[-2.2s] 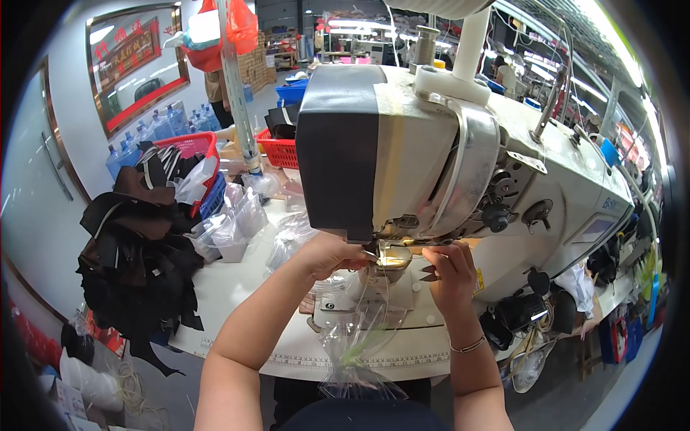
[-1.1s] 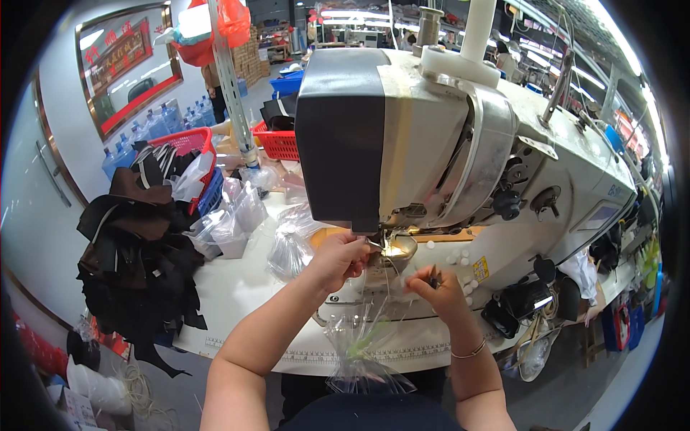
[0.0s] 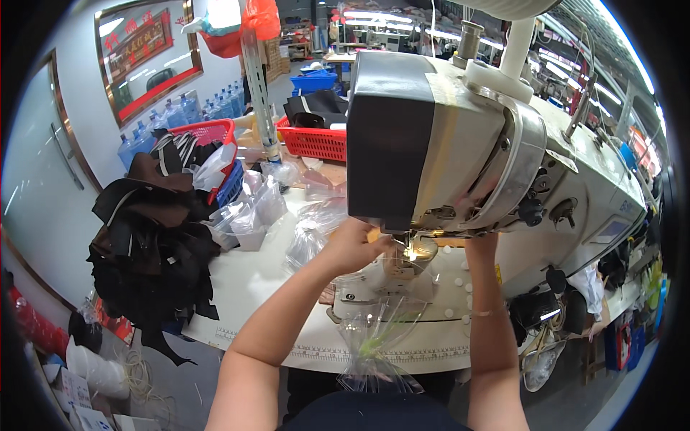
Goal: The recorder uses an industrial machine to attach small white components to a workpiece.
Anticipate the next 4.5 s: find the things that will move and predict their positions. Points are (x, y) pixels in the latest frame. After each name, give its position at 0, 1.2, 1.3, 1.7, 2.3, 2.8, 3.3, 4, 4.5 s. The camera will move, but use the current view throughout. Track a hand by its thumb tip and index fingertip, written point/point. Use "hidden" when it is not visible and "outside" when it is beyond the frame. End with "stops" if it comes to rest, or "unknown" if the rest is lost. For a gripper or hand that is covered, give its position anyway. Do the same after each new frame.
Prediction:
small metal thread snips: hidden (437, 279) (436, 277) (432, 284) (437, 267) (416, 300) (437, 289) (456, 261) (416, 300)
left hand: (389, 238)/(388, 218) (384, 243)/(385, 230) (387, 247)/(388, 234) (393, 233)/(400, 218) (389, 239)/(393, 231) (384, 245)/(388, 246) (391, 249)/(386, 252) (399, 281)/(395, 289) (395, 244)/(397, 228)
right hand: (458, 223)/(463, 209) (439, 264)/(432, 252) (438, 265)/(433, 251) (437, 270)/(432, 256) (440, 258)/(434, 246) (397, 293)/(398, 288) (419, 286)/(408, 295) (450, 238)/(454, 256) (416, 281)/(419, 265)

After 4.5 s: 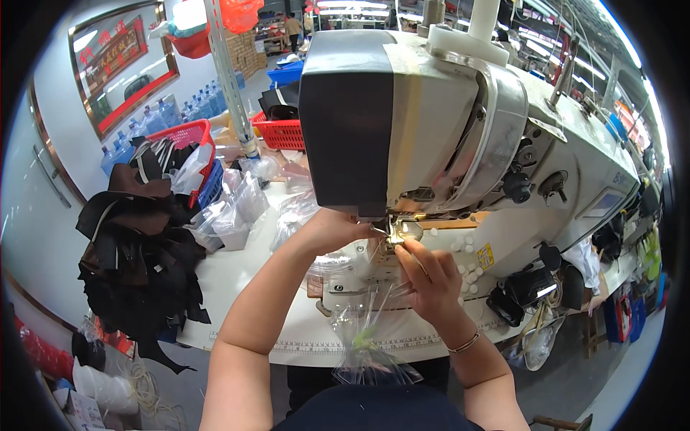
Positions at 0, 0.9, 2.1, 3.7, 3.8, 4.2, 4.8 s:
small metal thread snips: (408, 289) (449, 270) (445, 284) (434, 249) (436, 250) (431, 301) (390, 298)
left hand: (382, 233)/(383, 215) (371, 229)/(374, 233) (367, 235)/(365, 239) (381, 264)/(383, 249) (380, 262)/(381, 246) (291, 224)/(291, 221) (289, 306)/(278, 306)
right hand: (406, 269)/(407, 252) (426, 254)/(428, 243) (419, 266)/(434, 251) (433, 238)/(424, 224) (436, 240)/(427, 226) (411, 298)/(414, 290) (320, 309)/(320, 294)

